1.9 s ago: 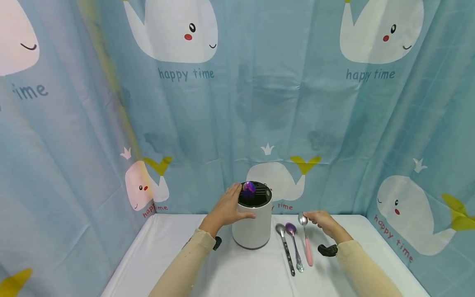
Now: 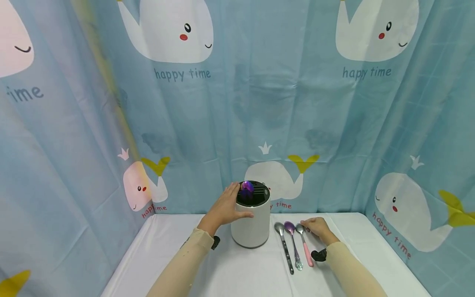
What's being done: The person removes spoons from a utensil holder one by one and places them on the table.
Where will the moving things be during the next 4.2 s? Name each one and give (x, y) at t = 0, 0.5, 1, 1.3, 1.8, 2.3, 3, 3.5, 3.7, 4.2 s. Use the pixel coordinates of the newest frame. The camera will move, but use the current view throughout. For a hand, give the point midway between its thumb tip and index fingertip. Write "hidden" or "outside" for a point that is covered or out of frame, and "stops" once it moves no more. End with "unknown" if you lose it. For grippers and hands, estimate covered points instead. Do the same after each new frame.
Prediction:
right hand: (299, 226) (302, 223) (288, 203) (278, 196) (262, 193) (251, 193) (248, 196) stops

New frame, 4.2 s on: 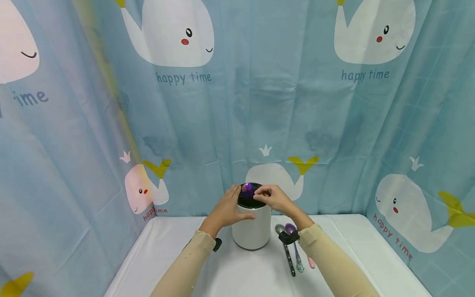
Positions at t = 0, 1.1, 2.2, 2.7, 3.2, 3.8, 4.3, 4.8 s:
dark purple long spoon: (255, 192) (259, 189) (271, 179) (279, 179) (281, 193) (297, 211) (307, 222) (311, 232)
right hand: (249, 198) (259, 188) (280, 169) (289, 166) (286, 179) (296, 194) (305, 204) (309, 215)

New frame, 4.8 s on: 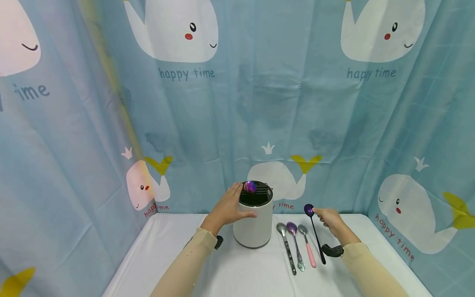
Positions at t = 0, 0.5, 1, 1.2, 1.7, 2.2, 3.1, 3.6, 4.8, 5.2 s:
dark purple long spoon: (315, 233) (318, 240) (319, 243) (320, 244) (322, 246) (323, 255) stops
right hand: (311, 214) (312, 224) (312, 226) (314, 226) (313, 231) (315, 227) (279, 195) (262, 185) (250, 191) (250, 192)

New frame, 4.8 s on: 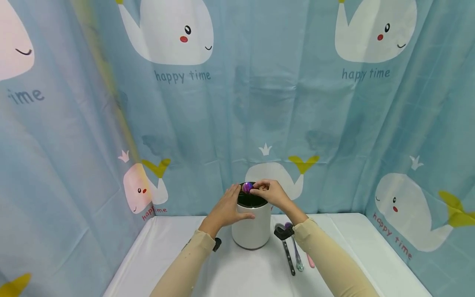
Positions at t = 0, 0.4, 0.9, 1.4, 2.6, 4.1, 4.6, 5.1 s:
iridescent rainbow spoon: (248, 188) (248, 188) (251, 188) (253, 188) (263, 183) (285, 182) (295, 197) (309, 209)
right hand: (247, 192) (248, 193) (250, 193) (251, 193) (263, 178) (291, 168) (295, 183) (306, 194)

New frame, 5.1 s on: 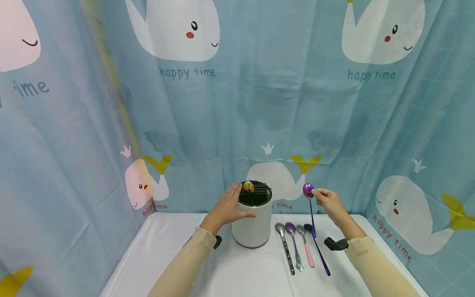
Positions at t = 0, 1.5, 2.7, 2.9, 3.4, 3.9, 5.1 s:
iridescent rainbow spoon: (311, 210) (336, 240) (341, 248) (337, 240) stops
right hand: (308, 194) (321, 226) (322, 231) (321, 228) (302, 210) (279, 194) (250, 189)

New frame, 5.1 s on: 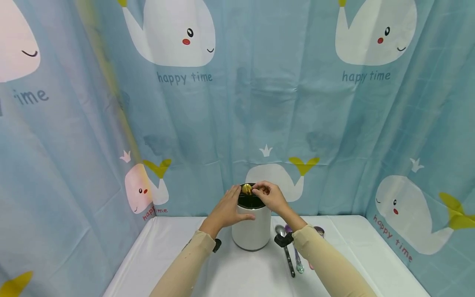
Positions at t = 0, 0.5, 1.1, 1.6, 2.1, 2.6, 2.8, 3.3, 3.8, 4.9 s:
gold spoon: (247, 190) (247, 189) (248, 190) (252, 188) (257, 186) (262, 185) (264, 183) (269, 179) (275, 177) (303, 199)
right hand: (248, 192) (247, 193) (248, 194) (251, 191) (256, 187) (260, 183) (262, 181) (270, 175) (280, 169) (305, 184)

